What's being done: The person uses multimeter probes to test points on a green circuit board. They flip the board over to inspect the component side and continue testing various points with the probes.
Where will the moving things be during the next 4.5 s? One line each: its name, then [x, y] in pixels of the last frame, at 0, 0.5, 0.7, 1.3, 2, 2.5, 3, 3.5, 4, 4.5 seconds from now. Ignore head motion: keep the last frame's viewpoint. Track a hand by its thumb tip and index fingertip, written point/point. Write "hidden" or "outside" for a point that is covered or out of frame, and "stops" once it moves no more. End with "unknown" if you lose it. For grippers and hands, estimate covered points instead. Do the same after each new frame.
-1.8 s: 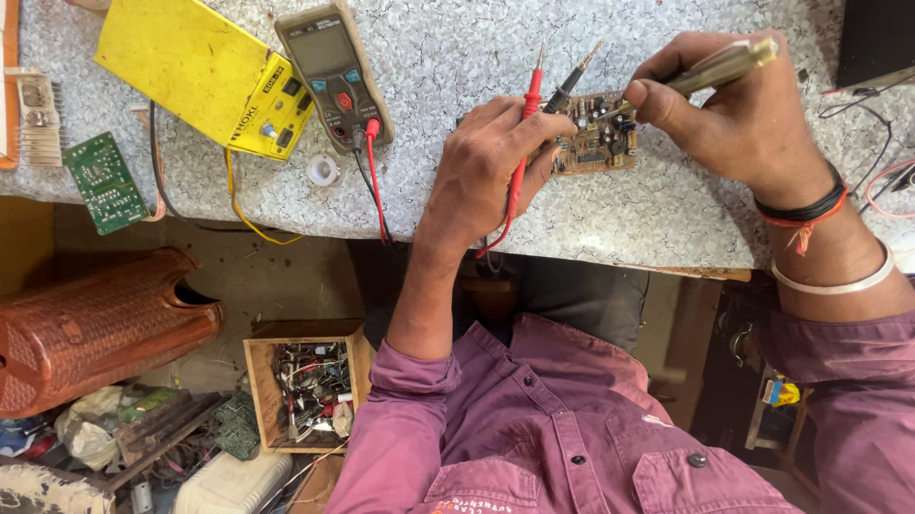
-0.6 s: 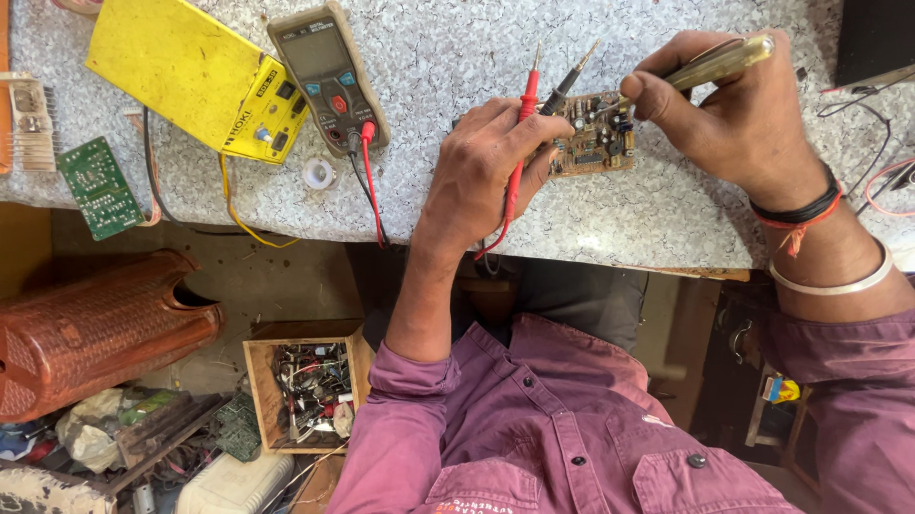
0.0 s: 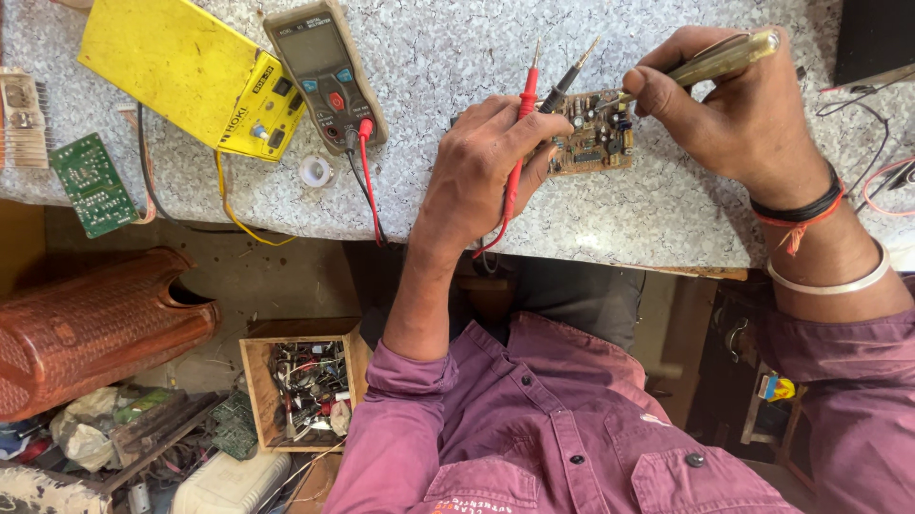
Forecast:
clear-handled tester screwdriver: [693, 71] [695, 70] [686, 77] [706, 70] [684, 77] [696, 40] [687, 42] [678, 57] [627, 115] [702, 47]
red and black multimeter probes: [542, 99] [541, 99] [540, 99] [538, 97] [539, 95] [538, 97] [539, 96] [537, 97] [535, 96] [504, 88]
left hand: [557, 153]/[561, 125] [559, 151]/[561, 125] [558, 151]/[561, 126] [558, 150]/[559, 123] [554, 150]/[558, 122] [557, 153]/[559, 122] [557, 150]/[560, 122] [554, 148]/[558, 121] [548, 150]/[563, 116] [534, 133]/[538, 107]
right hand: [629, 78]/[636, 78] [636, 64]/[645, 71] [630, 79]/[642, 82] [651, 64]/[663, 52] [632, 78]/[651, 63] [647, 49]/[657, 55] [641, 55]/[649, 58] [627, 67]/[638, 70] [620, 120]/[597, 92] [641, 48]/[642, 24]

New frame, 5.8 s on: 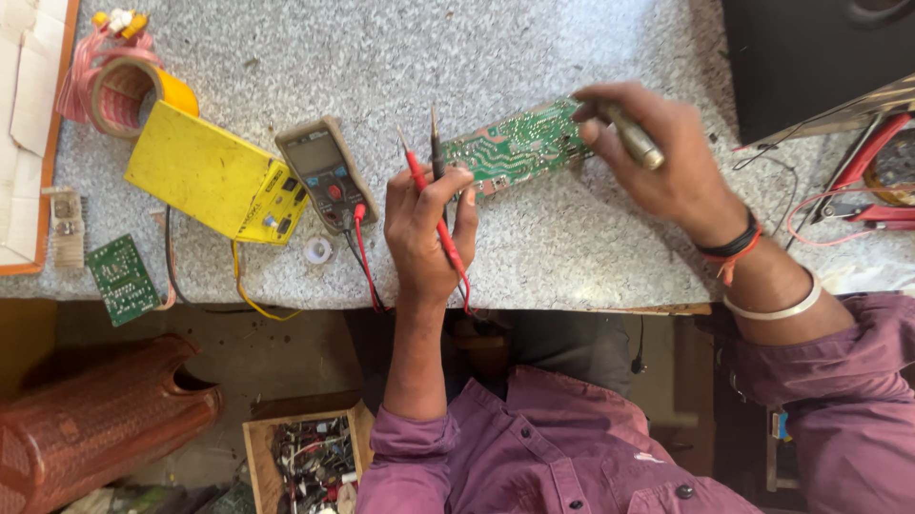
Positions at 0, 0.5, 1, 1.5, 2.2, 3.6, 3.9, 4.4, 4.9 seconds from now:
long green and brown circuit board: [510, 148] [497, 162] [499, 164] [500, 164] [501, 161] [506, 176] [504, 175] [506, 179] [510, 180]
clear-handled tester screwdriver: [629, 134] [626, 142] [637, 151] [634, 157] [644, 179] [623, 170] [625, 166] [619, 188] [629, 149]
red and black multimeter probes: [427, 168] [460, 156] [460, 157] [461, 157] [463, 155] [463, 162] stops
left hand: [470, 190]/[464, 175] [507, 201]/[487, 156] [505, 201]/[487, 157] [506, 203]/[488, 157] [500, 201]/[490, 156] [515, 217]/[492, 168] [514, 216]/[491, 169] [514, 220]/[492, 171] [518, 220]/[496, 177]
right hand: [578, 137]/[576, 101] [604, 140]/[568, 132] [595, 143]/[584, 168] [590, 151]/[582, 174] [601, 166]/[598, 183] [576, 159]/[594, 179] [575, 157]/[593, 179] [571, 186]/[592, 190] [577, 153]/[589, 171]

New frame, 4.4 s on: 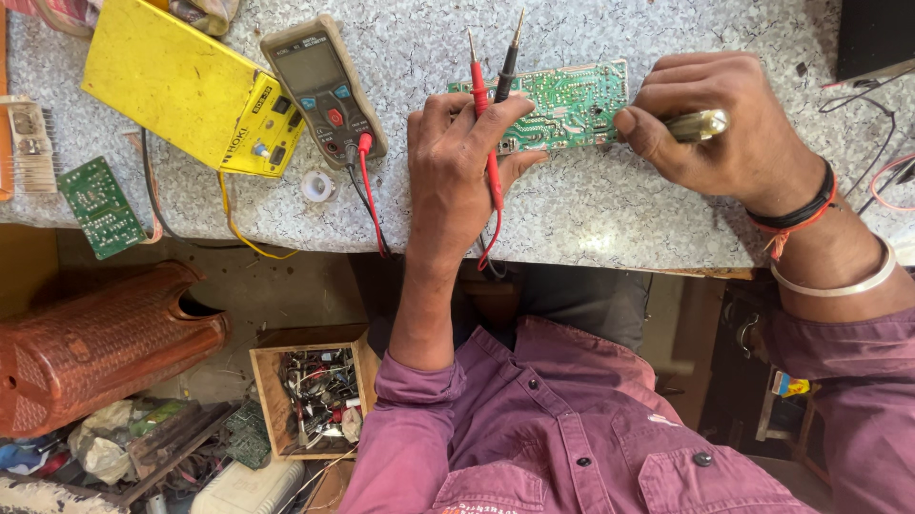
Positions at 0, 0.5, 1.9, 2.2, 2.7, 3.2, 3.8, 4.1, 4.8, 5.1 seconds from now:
clear-handled tester screwdriver: [679, 128] [700, 78] [648, 114] [683, 61] [683, 64] [668, 108] [680, 80] [676, 97] [701, 49] [693, 40]
right hand: [621, 123]/[643, 129] [634, 80]/[642, 105] [607, 138]/[639, 112] [628, 105]/[655, 95] [625, 100]/[651, 91] [613, 118]/[647, 109] [620, 103]/[646, 97] [614, 103]/[645, 101] [636, 81]/[652, 68] [682, 55]/[719, 12]

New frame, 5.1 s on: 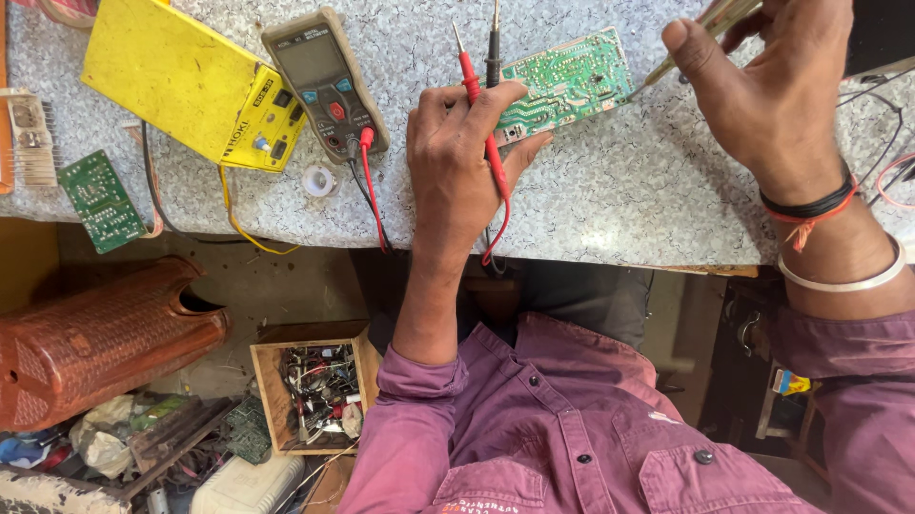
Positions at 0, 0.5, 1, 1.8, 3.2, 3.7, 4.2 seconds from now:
clear-handled tester screwdriver: [701, 33] [696, 37] [688, 41] [697, 39] [664, 44] [678, 39] [682, 23]
red and black multimeter probes: [483, 77] [483, 76] [485, 76] [485, 77] [481, 73] [472, 92] [476, 92]
right hand: [688, 47]/[727, 4] [684, 33]/[693, 19] [672, 44]/[674, 50] [672, 46]/[685, 53] [628, 85]/[645, 63] [653, 89]/[658, 66] [647, 85]/[655, 66]

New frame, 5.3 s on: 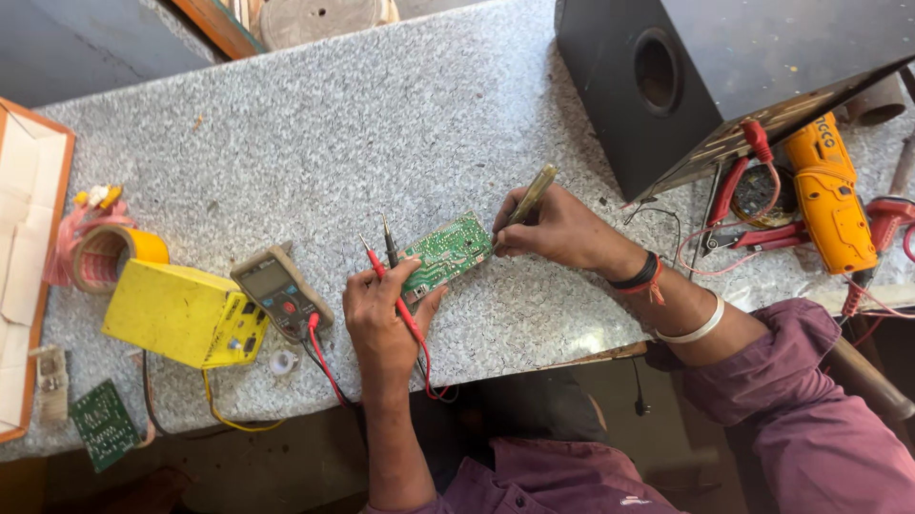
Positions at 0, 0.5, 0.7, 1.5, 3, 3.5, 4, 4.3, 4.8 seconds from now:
long green and brown circuit board: [437, 260] [431, 255] [428, 255] [427, 256] [422, 284] [427, 293] stops
clear-handled tester screwdriver: [526, 203] [523, 197] [518, 193] [511, 174] [520, 213] [524, 223] [505, 260] stops
red and black multimeter probes: [386, 261] [380, 263] [376, 265] [379, 267] [350, 281] [351, 284] [354, 277] stops
left hand: [443, 293]/[414, 260] [442, 287]/[409, 258] [437, 289]/[405, 261] [437, 291]/[408, 269] [412, 285]/[386, 281] [417, 288]/[390, 286] [414, 281]/[388, 279] stops
right hand: [500, 236]/[498, 235] [498, 226]/[490, 223] [494, 225]/[487, 221] [489, 224]/[478, 211] [491, 272]/[483, 252] [487, 276]/[499, 258] [482, 278]/[497, 269] stops

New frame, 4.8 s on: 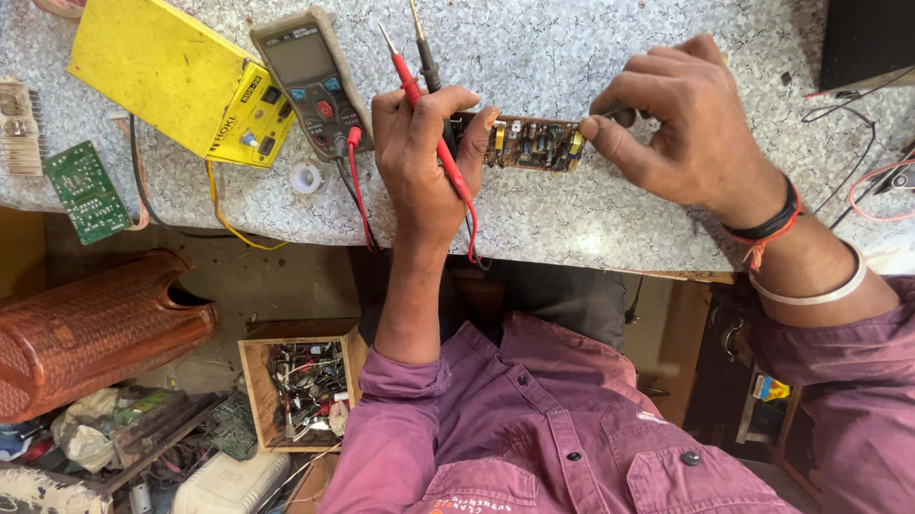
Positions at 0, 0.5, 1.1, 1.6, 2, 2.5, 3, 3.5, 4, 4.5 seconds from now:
long green and brown circuit board: [510, 141] [508, 144] [509, 140] [506, 134] [504, 133] [516, 145] [519, 148] [529, 97] [529, 102] [525, 105]
clear-handled tester screwdriver: [623, 113] [622, 112] [629, 105] [653, 95] [632, 97] [629, 119] [638, 118] [649, 86] [644, 84] [663, 88]
red and black multimeter probes: [423, 81] [421, 82] [418, 80] [411, 81] [412, 80] [427, 87] [418, 92] [471, 110] [463, 84] [468, 82]
left hand: [502, 112]/[471, 99] [501, 115]/[468, 101] [497, 110]/[464, 97] [487, 105]/[458, 97] [486, 103]/[458, 97] [497, 117]/[470, 106] [497, 123]/[468, 114] [522, 141]/[506, 129] [518, 133]/[499, 97] [526, 139]/[503, 97]
right hand: [591, 129]/[608, 126] [601, 129]/[601, 117] [592, 124]/[596, 113] [607, 93]/[610, 89] [594, 110]/[595, 98] [585, 129]/[588, 119] [585, 129]/[586, 124] [607, 96]/[604, 79] [627, 79]/[607, 50] [691, 63]/[663, 25]

